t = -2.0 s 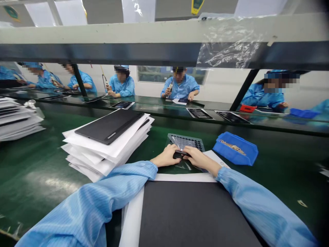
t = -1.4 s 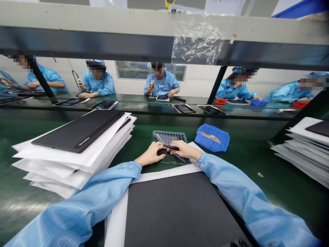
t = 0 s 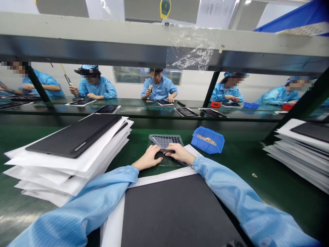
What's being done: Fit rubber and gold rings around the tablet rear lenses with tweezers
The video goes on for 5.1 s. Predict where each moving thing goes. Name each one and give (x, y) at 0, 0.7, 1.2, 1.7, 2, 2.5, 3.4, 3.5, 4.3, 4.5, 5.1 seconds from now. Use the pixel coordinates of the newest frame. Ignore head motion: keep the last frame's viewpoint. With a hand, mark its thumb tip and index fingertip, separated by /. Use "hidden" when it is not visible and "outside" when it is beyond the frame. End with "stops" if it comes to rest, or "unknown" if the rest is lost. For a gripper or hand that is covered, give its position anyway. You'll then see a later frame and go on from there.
black tweezers: (169, 151) (186, 156) (206, 162) (256, 228) (251, 226) (289, 234) outside outside outside outside outside
black rubber ring: hidden hidden (196, 174) (244, 244) (240, 242) (244, 244) hidden hidden (239, 241) stops
left hand: (163, 158)/(163, 152) (138, 154)/(141, 150) (163, 157)/(163, 153) (163, 156)/(162, 152) (162, 155)/(160, 152) (189, 182)/(187, 174) outside outside outside outside outside

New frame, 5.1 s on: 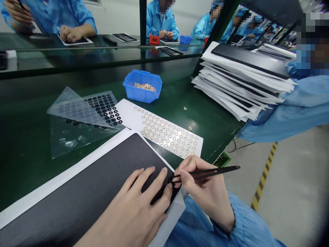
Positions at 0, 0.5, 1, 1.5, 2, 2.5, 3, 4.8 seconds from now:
black tweezers: (206, 174) (205, 172) (202, 169) (200, 165) (203, 149) (66, 118) (90, 106) (128, 110)
left hand: (167, 209)/(171, 190) (168, 212)/(170, 194) (168, 211)/(170, 194) (171, 212)/(169, 194) (163, 213)/(171, 200) (170, 226)/(170, 206) (157, 216)/(163, 192) unknown
right hand: (179, 171)/(185, 180) (178, 173)/(187, 181) (178, 173)/(186, 180) (179, 175)/(180, 174) (189, 154)/(188, 158) (57, 134)/(67, 135) (83, 113)/(94, 122) (112, 118)/(125, 127)

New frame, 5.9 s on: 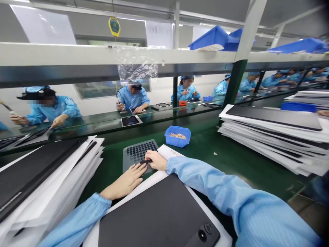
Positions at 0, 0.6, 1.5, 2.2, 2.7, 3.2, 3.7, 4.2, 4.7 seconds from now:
black tweezers: (146, 161) (147, 161) (171, 130) (148, 161) (146, 165) (147, 170) (142, 164) (142, 168) (155, 152)
left hand: (143, 178)/(147, 166) (130, 162)/(129, 163) (141, 165)/(140, 165) (137, 165)/(135, 168) (133, 157)/(139, 170) (138, 162)/(139, 167) (139, 164)/(140, 170) (134, 159)/(136, 162) (129, 163)/(130, 164)
right hand: (150, 162)/(146, 163) (151, 162)/(147, 163) (164, 129)/(164, 129) (142, 169)/(145, 167) (148, 162)/(144, 165) (141, 169)/(141, 170) (135, 170)/(140, 170) (141, 175)/(143, 175) (158, 153)/(158, 153)

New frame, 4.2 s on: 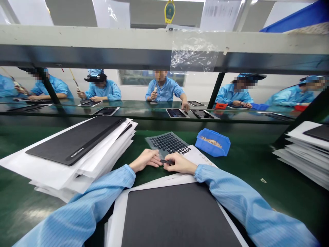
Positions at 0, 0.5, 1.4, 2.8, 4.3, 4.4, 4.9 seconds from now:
black tweezers: (168, 162) (183, 150) (167, 165) (167, 155) (171, 146) (169, 147) (165, 149)
left hand: (160, 150)/(161, 154) (155, 152)/(155, 154) (164, 158)/(162, 163) (163, 159)/(162, 165) (163, 166)/(159, 171) (161, 163)/(155, 169) (155, 160)/(159, 151)
right hand: (165, 168)/(167, 169) (186, 153)/(186, 153) (163, 166)/(161, 164) (160, 162)/(161, 163) (168, 148)/(168, 150) stops

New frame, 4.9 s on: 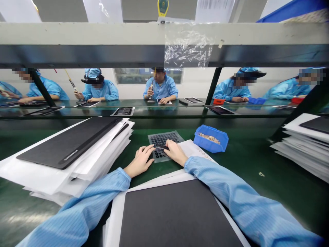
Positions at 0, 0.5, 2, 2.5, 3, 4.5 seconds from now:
black tweezers: (163, 148) (169, 145) (188, 131) (257, 196) (248, 175) (286, 226)
left hand: (153, 159)/(157, 150) (155, 161)/(161, 157) (151, 149)/(152, 143) (206, 225)/(209, 214) (219, 191)/(212, 177) (214, 181)/(211, 172)
right hand: (166, 149)/(165, 147) (169, 146)/(169, 144) (184, 134)/(186, 140) (242, 190)/(238, 201) (233, 167)/(240, 174) (277, 211)/(272, 223)

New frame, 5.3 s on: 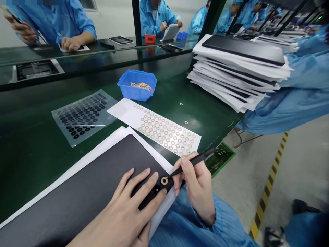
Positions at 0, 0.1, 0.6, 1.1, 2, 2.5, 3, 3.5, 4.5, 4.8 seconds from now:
black tweezers: (192, 162) (192, 162) (192, 163) (194, 164) (200, 172) (200, 171) (192, 166) (189, 160) (136, 65) (135, 62)
left hand: (147, 217)/(170, 191) (147, 218)/(170, 190) (144, 210)/(167, 188) (144, 212)/(167, 186) (141, 210)/(166, 180) (139, 210)/(162, 177) (139, 211)/(162, 179) (141, 210)/(163, 178) (155, 190)/(158, 179) (155, 191)/(156, 180)
right hand: (183, 160)/(179, 168) (183, 160)/(179, 169) (183, 159)/(180, 169) (180, 162)/(179, 170) (182, 171)/(179, 173) (186, 170)/(184, 174) (176, 167)/(173, 172) (174, 162)/(174, 168) (134, 70)/(132, 69) (132, 66)/(134, 68)

